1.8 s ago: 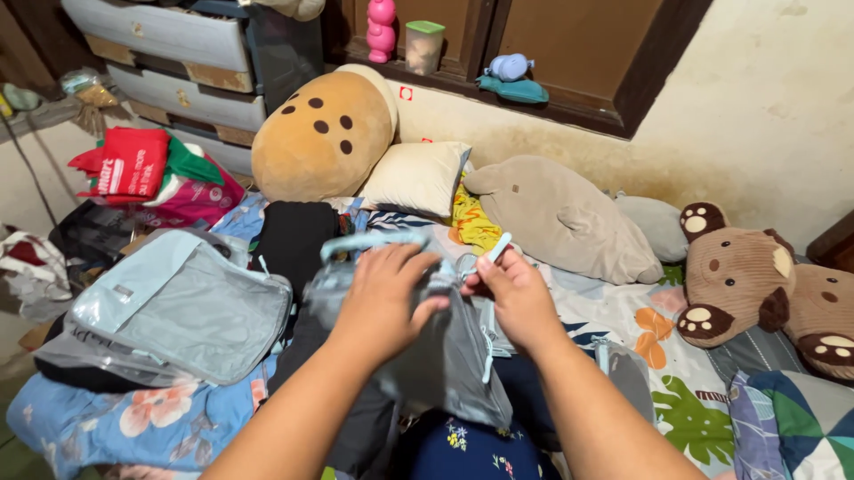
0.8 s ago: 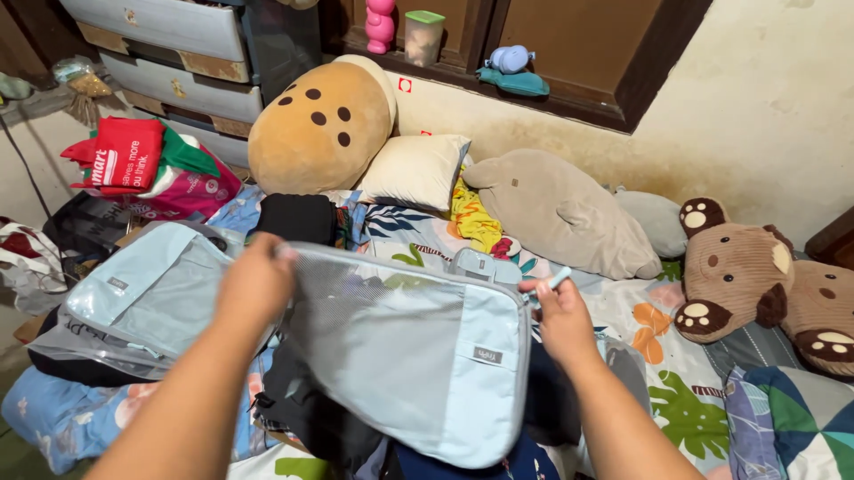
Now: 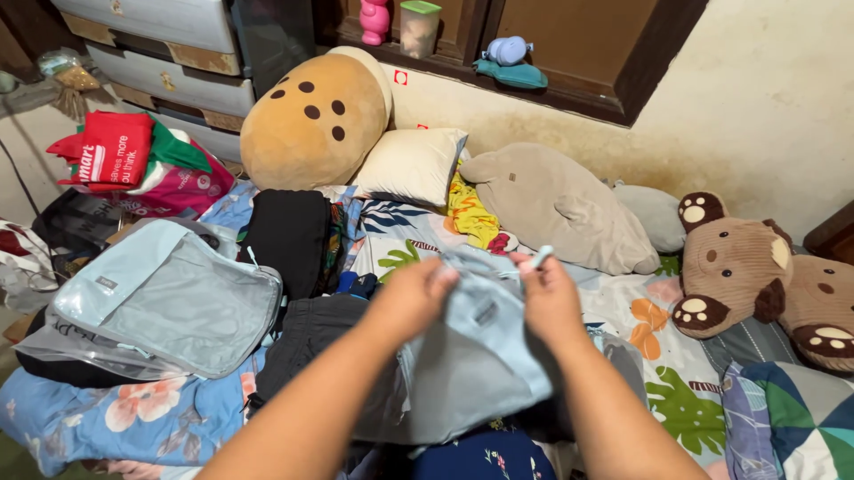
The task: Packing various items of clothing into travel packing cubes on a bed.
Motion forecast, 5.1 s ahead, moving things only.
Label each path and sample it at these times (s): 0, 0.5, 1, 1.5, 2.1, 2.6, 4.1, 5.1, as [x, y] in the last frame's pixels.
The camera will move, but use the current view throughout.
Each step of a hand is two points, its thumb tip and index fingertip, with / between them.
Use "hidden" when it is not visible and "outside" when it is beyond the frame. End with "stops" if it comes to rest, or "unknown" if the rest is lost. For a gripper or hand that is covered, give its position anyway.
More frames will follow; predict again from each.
light blue mesh packing cube: [460, 349] [465, 338] [456, 347] [469, 319] [440, 306] [409, 288] [379, 318] [424, 346]
left hand: [460, 281]/[449, 275] [427, 309]/[419, 303] [463, 268]/[455, 279] [463, 282]/[455, 255] [376, 272]/[374, 272] [353, 234]/[366, 244] [389, 292]/[384, 300] [416, 280]/[409, 285]
right hand: [519, 268]/[510, 259] [537, 255]/[524, 248] [504, 268]/[504, 257] [511, 275]/[506, 261] [500, 259]/[556, 214] [411, 396]/[412, 383] [422, 343]/[418, 352] [427, 308]/[434, 296]

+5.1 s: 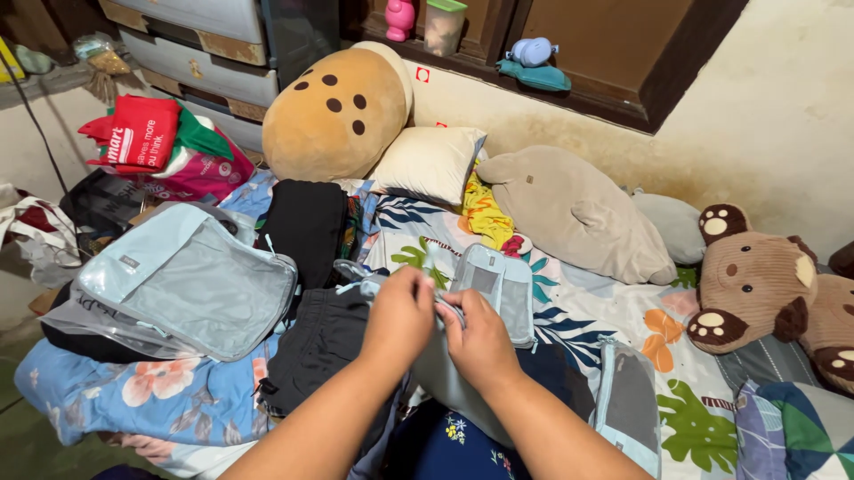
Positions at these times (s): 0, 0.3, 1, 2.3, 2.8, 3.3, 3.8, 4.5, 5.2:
light blue mesh packing cube: [438, 349] [427, 333] [451, 341] [422, 344] [435, 324] [444, 360] [439, 322] [482, 327] [451, 301]
left hand: [433, 282]/[425, 286] [348, 258]/[342, 267] [414, 263]/[409, 271] [389, 262]/[380, 264] [312, 255]/[308, 264] [388, 246]/[393, 253] [336, 278]/[342, 276] [377, 297]/[424, 321] [445, 245]/[464, 239]
right hand: [442, 311]/[449, 299] [486, 320]/[492, 315] [452, 283]/[463, 278] [446, 288]/[449, 290] [531, 275]/[530, 283] [434, 300]/[449, 256] [516, 233]/[518, 236] [588, 216]/[581, 218] [434, 341]/[477, 277]

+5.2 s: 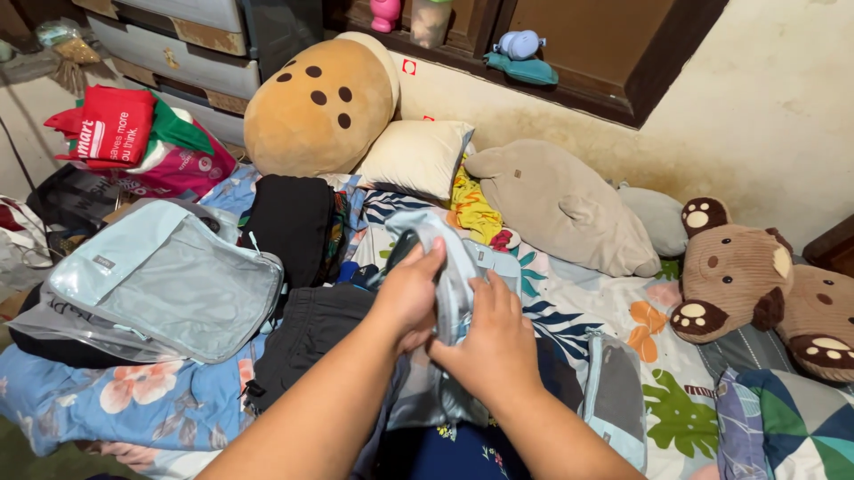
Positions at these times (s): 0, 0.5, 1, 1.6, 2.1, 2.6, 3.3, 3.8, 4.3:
light blue mesh packing cube: [447, 300] [471, 281] [540, 272] [546, 268] [502, 338] [427, 421] [434, 394] [478, 319] [467, 331]
left hand: [440, 242]/[460, 236] [406, 265]/[386, 234] [447, 404]/outside [479, 334]/[540, 433] [422, 321]/[422, 317] [362, 370]/[380, 350] [398, 344]/[382, 342] [438, 244]/[415, 260] [404, 373]/[373, 362]
right hand: [430, 341]/[474, 275] [536, 259]/[534, 237] [679, 182]/[628, 170] [657, 229]/[627, 213] [588, 441]/[601, 427] outside [503, 451]/[529, 445] [542, 386]/[543, 392] [514, 410]/[542, 402]

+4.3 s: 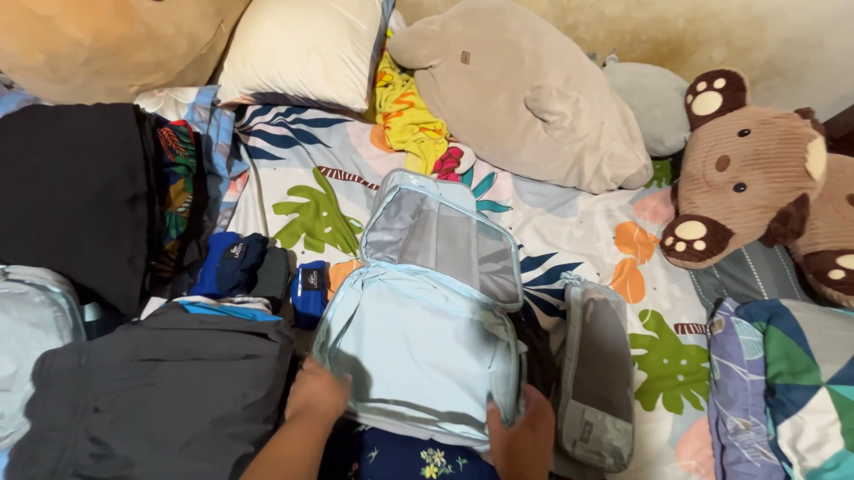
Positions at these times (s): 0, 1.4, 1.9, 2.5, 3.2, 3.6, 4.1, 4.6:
light blue mesh packing cube: [424, 327] [412, 341] [416, 323] [409, 328] [420, 278] stops
folded dark gray shorts: [153, 400] [153, 400] [153, 400] [153, 400] [149, 438] [210, 422] [184, 441] [130, 479]
left hand: [348, 376]/[306, 363] [350, 326]/[316, 318] [306, 289]/[306, 285] [364, 415]/[371, 414] outside/[252, 460] outside outside outside/[34, 454]
right hand: [493, 410]/[528, 394] [478, 304]/[502, 296] [496, 301]/[513, 289] [472, 411]/[441, 354] [326, 428]/[342, 392] [249, 440]/[288, 415] [225, 456]/[250, 405] outside/[88, 458]

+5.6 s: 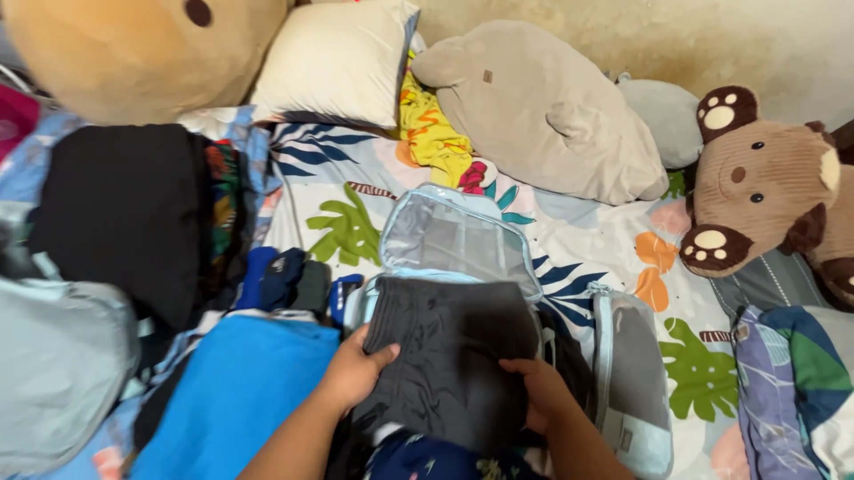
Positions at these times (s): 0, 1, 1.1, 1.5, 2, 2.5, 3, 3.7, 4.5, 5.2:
folded dark gray shorts: [447, 360] [441, 350] [439, 351] [447, 343] [441, 345] [424, 344] [426, 344] [436, 358] outside [370, 479]
folded bright blue garment: [240, 400] [240, 400] [240, 400] [240, 400] [240, 400] [240, 400] [240, 400] [240, 400] [240, 400] [263, 401]
left hand: [396, 350]/[398, 332] [399, 374]/[357, 364] [391, 368]/[363, 356] [393, 357]/[375, 349] [389, 353]/[365, 342] [369, 354]/[347, 345] [384, 354]/[345, 351] [385, 346]/[366, 337] outside/[348, 474] outside/[177, 473]
right hand: [504, 360]/[498, 344] [479, 389]/[502, 379] [471, 396]/[497, 383] [494, 356]/[505, 345] [475, 371]/[483, 374] [461, 387]/[472, 363] [468, 354]/[476, 361] [493, 362]/[502, 336] outside [289, 426]/[304, 409]

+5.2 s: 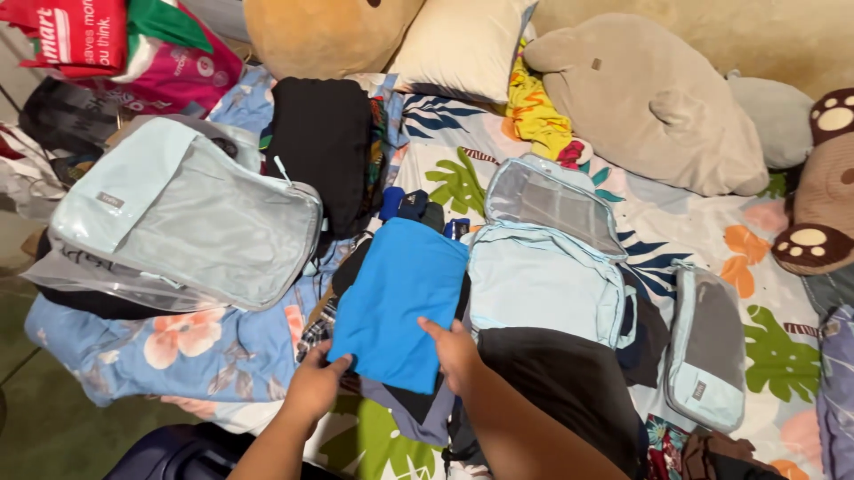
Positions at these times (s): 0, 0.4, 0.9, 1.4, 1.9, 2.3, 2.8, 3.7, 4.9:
folded bright blue garment: [400, 304] [416, 308] [582, 394] [566, 414] [556, 390] stops
stack of black and plaid clothes: [400, 397] [400, 397] [400, 397] [400, 397] [400, 397] [396, 326] [402, 291] [422, 296] [444, 284]
left hand: [347, 358]/[334, 344] [362, 341]/[371, 353] [534, 381]/[541, 349] [517, 415]/[512, 372] [423, 369]/[407, 350] [347, 373]/[313, 363] [381, 346]/[360, 327] [367, 354]/[336, 355] [364, 344]/[367, 348]
right hand: [423, 321]/[428, 318] [440, 325]/[453, 276] [627, 411]/[640, 357] [605, 448]/[621, 415] [519, 393]/[531, 374] [438, 363]/[468, 354] [370, 374]/[416, 306] [438, 351]/[451, 320] [447, 349]/[461, 330]

